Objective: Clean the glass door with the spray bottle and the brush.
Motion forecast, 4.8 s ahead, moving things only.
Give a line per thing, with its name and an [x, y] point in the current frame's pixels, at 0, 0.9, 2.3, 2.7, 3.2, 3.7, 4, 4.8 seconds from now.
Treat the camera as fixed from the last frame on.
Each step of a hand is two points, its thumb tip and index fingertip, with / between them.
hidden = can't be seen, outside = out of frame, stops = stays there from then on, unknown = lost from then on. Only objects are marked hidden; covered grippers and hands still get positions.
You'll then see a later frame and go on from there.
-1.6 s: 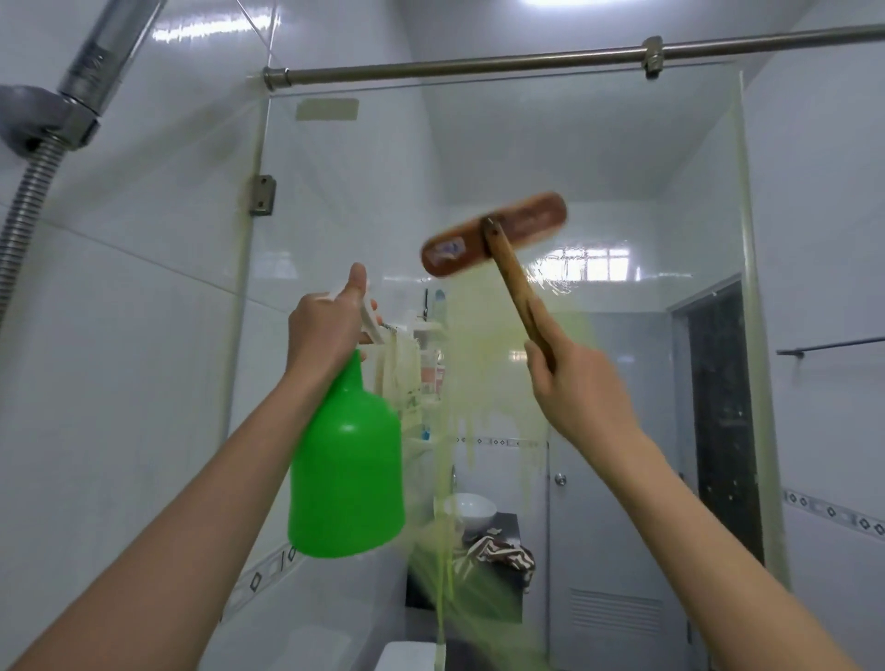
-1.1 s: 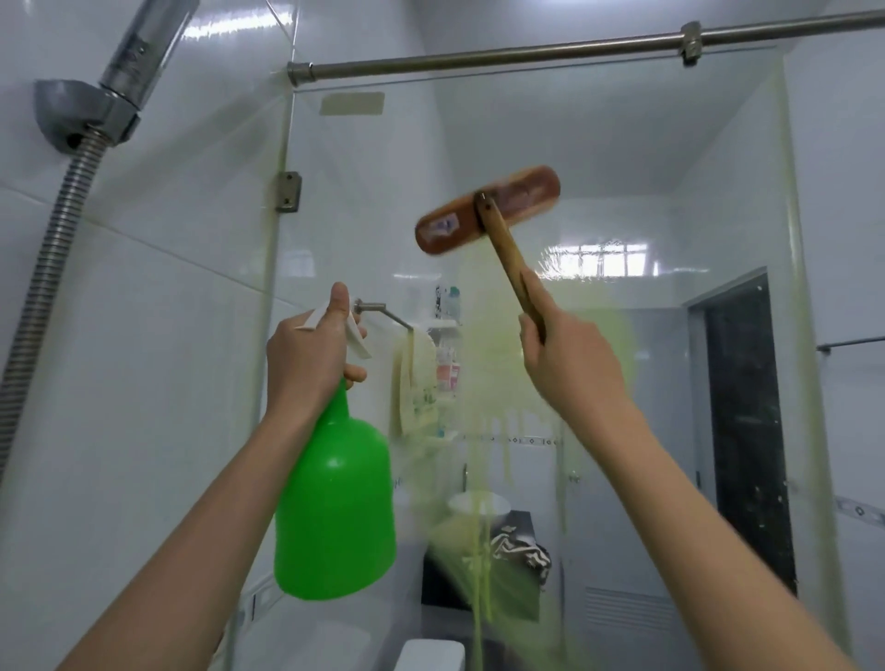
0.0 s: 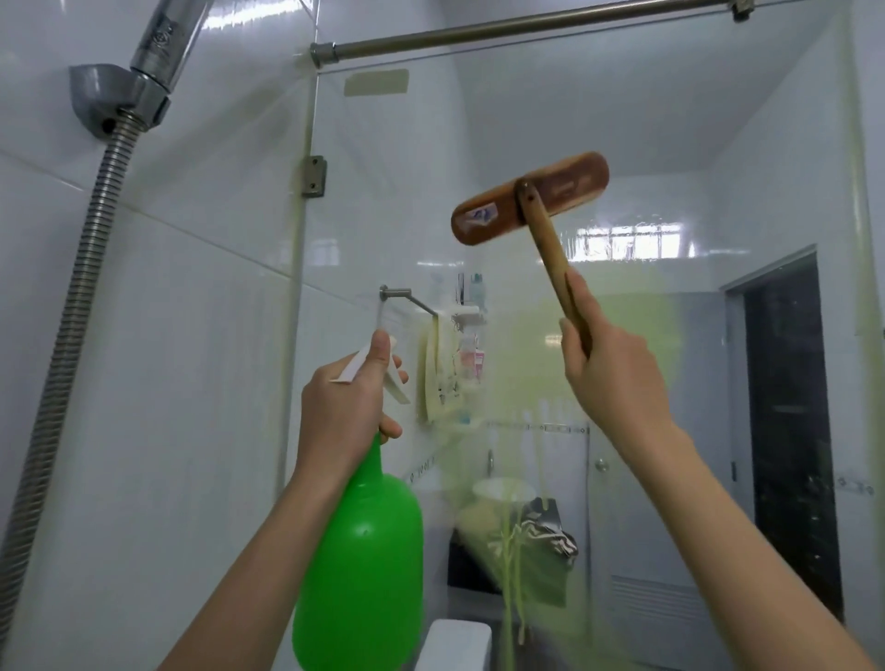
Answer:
green spray bottle: [361, 546] outside outside outside outside outside outside outside
wooden scrub brush: [546, 242] [731, 417] [711, 391] [589, 458] [488, 469] [448, 505] [424, 365] [456, 360]
left hand: [378, 327]/[404, 360] [471, 394]/[498, 421] [451, 464]/[486, 493] [414, 485]/[452, 513] [297, 538]/[341, 551] [252, 503]/[304, 515] [264, 506]/[312, 518] [267, 509]/[309, 514]
right hand: [564, 325]/[574, 266] [757, 554]/[785, 473] [714, 506]/[748, 443] [626, 586]/[643, 511] [497, 596]/[511, 523] [468, 636]/[475, 557] [448, 452]/[451, 396] [480, 452]/[484, 391]

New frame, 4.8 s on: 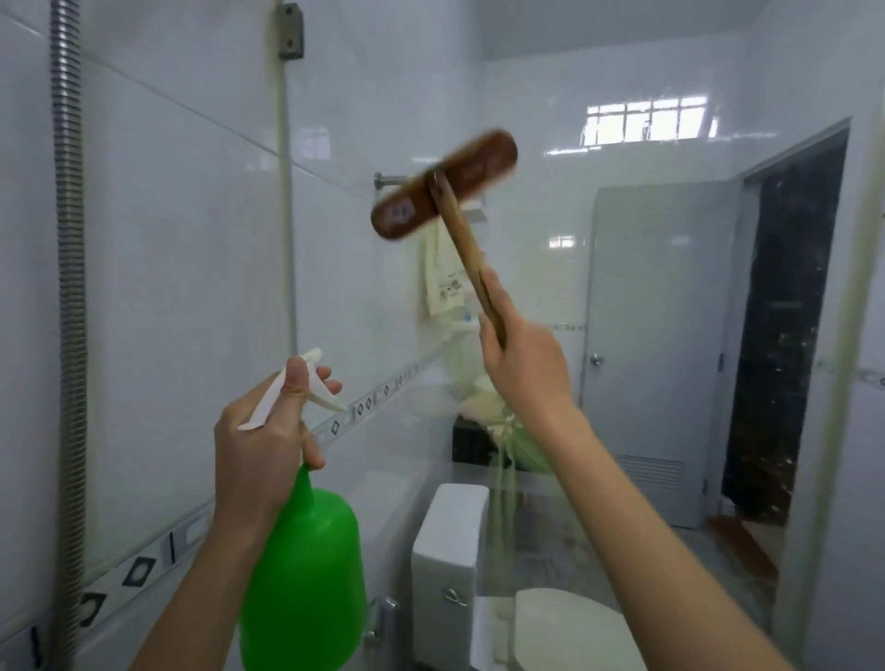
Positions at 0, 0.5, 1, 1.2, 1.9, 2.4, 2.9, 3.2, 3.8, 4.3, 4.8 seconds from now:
green spray bottle: [303, 553] [389, 667] outside outside outside outside outside outside [311, 638] [349, 595] [396, 565]
wooden scrub brush: [459, 231] [533, 350] [623, 369] [625, 385] [543, 412] [518, 445] [481, 426] [421, 311] [423, 269] [518, 250] [609, 255]
left hand: [293, 354]/[330, 363] [397, 454]/[428, 474] [469, 500]/[488, 556] [478, 502]/[495, 558] [423, 493]/[451, 505] [372, 520]/[403, 527] [322, 509]/[362, 518] [285, 474]/[327, 481] [297, 428]/[339, 435] [334, 415]/[372, 424] [376, 410]/[410, 413]
right hand: [482, 318]/[486, 261] [566, 451]/[576, 393] [637, 466]/[657, 403] [643, 482]/[667, 423] [579, 509]/[587, 454] [557, 546]/[560, 490] [515, 521]/[517, 461] [456, 383]/[453, 332] [457, 347]/[455, 294] [538, 344]/[552, 285] [613, 351]/[638, 291]

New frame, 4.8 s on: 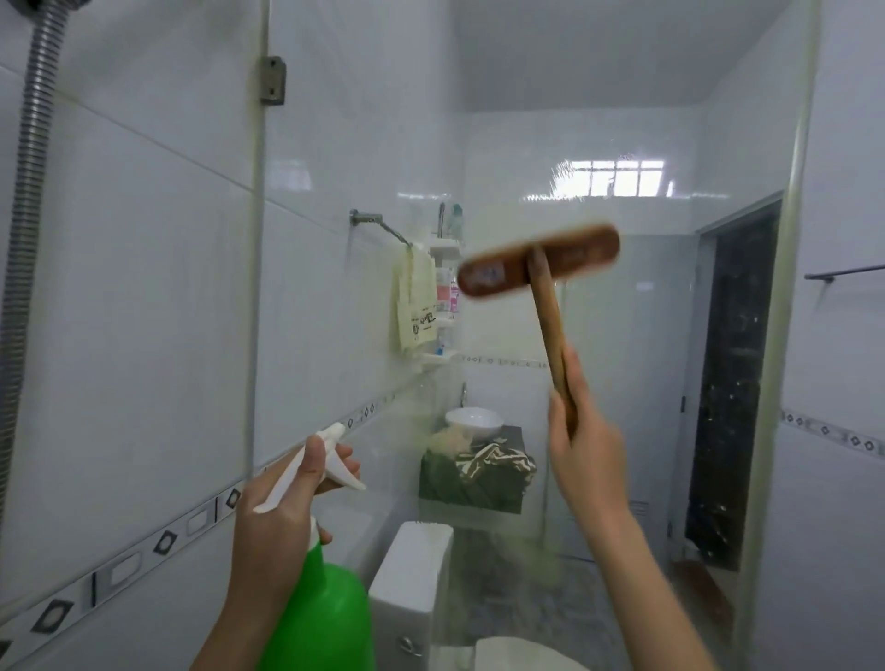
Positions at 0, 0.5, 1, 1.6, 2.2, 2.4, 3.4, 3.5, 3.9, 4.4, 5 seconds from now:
green spray bottle: [318, 606] [367, 652] outside outside outside outside outside outside outside outside outside
wooden scrub brush: [548, 304] [597, 402] [605, 569] [593, 502] outside [553, 574] [485, 538] [508, 625] [446, 515] [475, 557] [594, 570]
left hand: [312, 445]/[349, 448] [366, 468]/[392, 480] [400, 543]/[437, 552] [451, 606]/[464, 652] [416, 589]/[441, 606] [399, 596]/[421, 609] [310, 606]/[342, 613] [293, 607]/[330, 612] [268, 585]/[306, 588] [276, 586]/[313, 590] [380, 590]/[408, 599]
right hand: [549, 394]/[572, 340] [596, 507]/[622, 452] outside/[632, 626] [602, 619]/[621, 563] outside outside/[590, 632] [507, 651]/[509, 594] outside [470, 626]/[480, 562] [499, 665]/[503, 604] outside/[616, 619]

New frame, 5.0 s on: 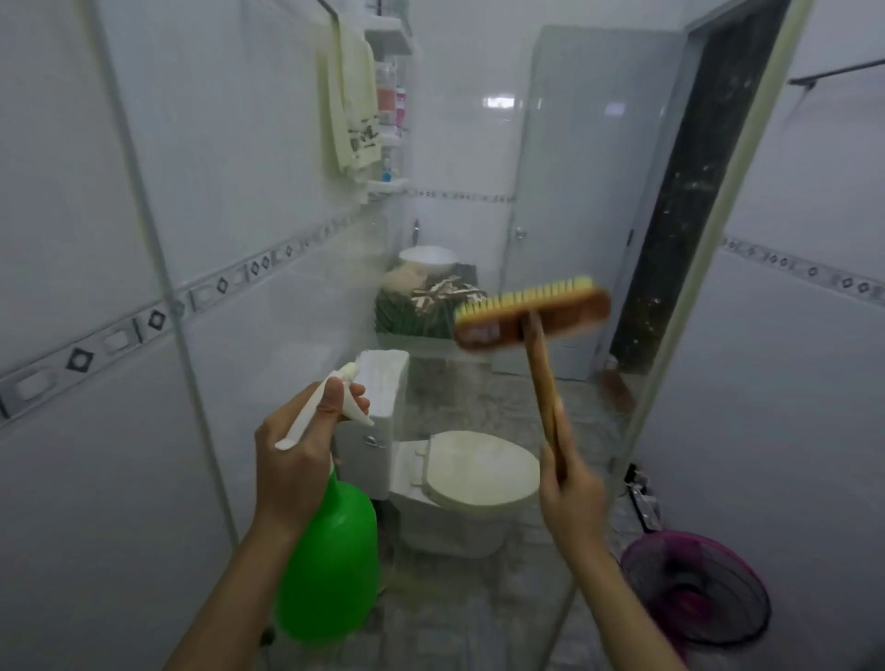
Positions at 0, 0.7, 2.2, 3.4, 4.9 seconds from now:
green spray bottle: [328, 540] [383, 548] [370, 593] [341, 646] outside
wooden scrub brush: [539, 358] [613, 310] [451, 460] [450, 535] [396, 533]
left hand: [329, 381]/[359, 388] [372, 396]/[403, 400] [364, 498]/[379, 490] [329, 584]/[348, 572] [260, 627]/[287, 601]
right hand: [534, 440]/[554, 395] [598, 406]/[630, 360] [478, 500]/[478, 467] [465, 566]/[467, 536] [410, 558]/[409, 534]

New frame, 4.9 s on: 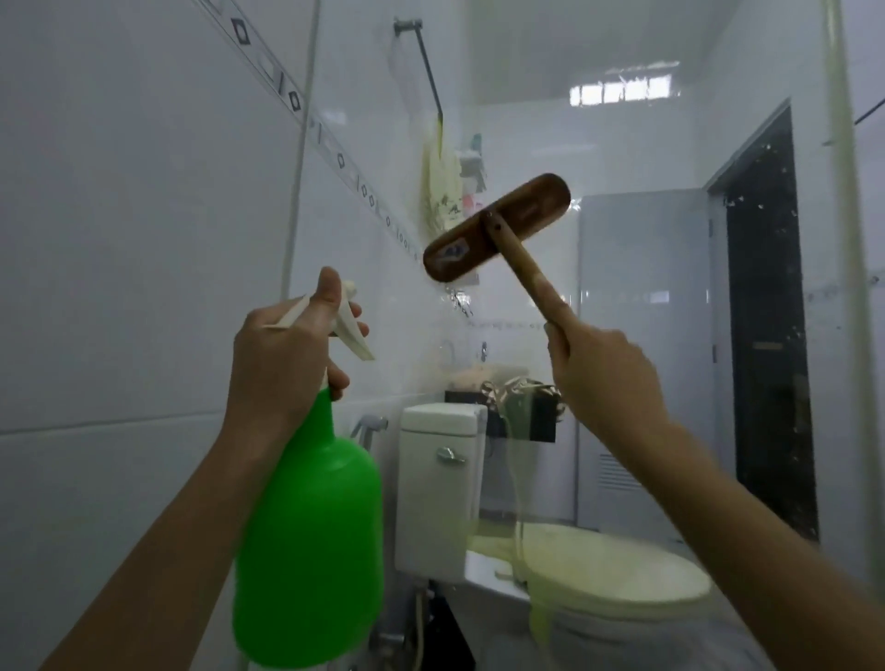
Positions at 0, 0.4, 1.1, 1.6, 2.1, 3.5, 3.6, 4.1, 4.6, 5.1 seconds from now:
green spray bottle: [310, 516] [331, 567] [355, 623] [425, 619] outside outside outside outside outside outside
wooden scrub brush: [523, 264] [551, 370] [615, 511] [755, 494] [748, 549] [508, 579] [460, 550] [494, 501] [549, 497] outside
left hand: [324, 262]/[358, 305] [373, 308]/[400, 348] [384, 330]/[410, 358] [447, 337]/[470, 369] [507, 409]/[531, 432] [317, 619]/[365, 632] [299, 626]/[346, 633] [297, 639]/[335, 653] [400, 617]/[428, 641] [343, 637]/[381, 637]
right hand: [543, 330]/[539, 289] [590, 464]/[582, 416] [673, 667]/[658, 556] [801, 638]/[800, 537] outside/[803, 597] outside/[563, 618] [545, 647]/[512, 571] [521, 600]/[535, 535] [579, 616]/[592, 547] outside

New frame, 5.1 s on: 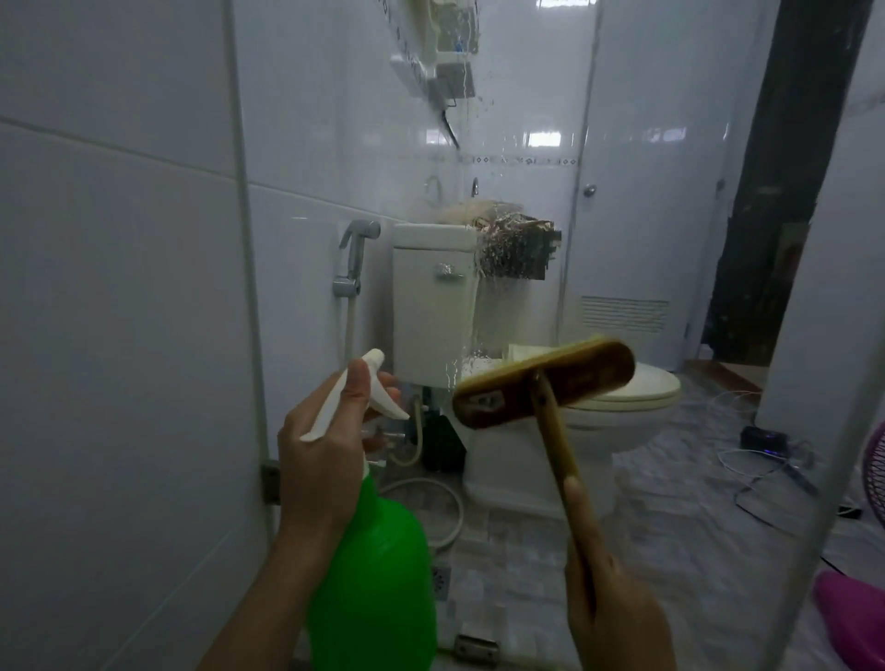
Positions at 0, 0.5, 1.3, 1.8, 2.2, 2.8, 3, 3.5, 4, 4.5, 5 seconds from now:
green spray bottle: [371, 560] [288, 582] [199, 577] [214, 547] [250, 563] [399, 624] [452, 635] [506, 634] [521, 665] outside outside
wooden scrub brush: [555, 439] [464, 364] [443, 437] [414, 370] [497, 428] [593, 427] [624, 446] [730, 468] [722, 534] [617, 602] [539, 561]
left hand: [354, 367]/[394, 372] [271, 357]/[314, 367] [170, 330]/[225, 338] [187, 309]/[239, 322] [228, 319]/[278, 328] [395, 395]/[428, 406] [438, 418]/[476, 427] [493, 418]/[517, 422] [504, 433]/[537, 444] [444, 471]/[474, 465] [387, 548]/[431, 550]
right hand: [558, 535]/[574, 465] [472, 458]/[474, 386] [477, 575]/[462, 464] [455, 481]/[436, 394] [518, 550]/[517, 456] [584, 527]/[607, 459] [613, 554]/[642, 493] [705, 569]/[745, 514] [707, 640]/[740, 583] outside/[644, 656] outside/[563, 608]

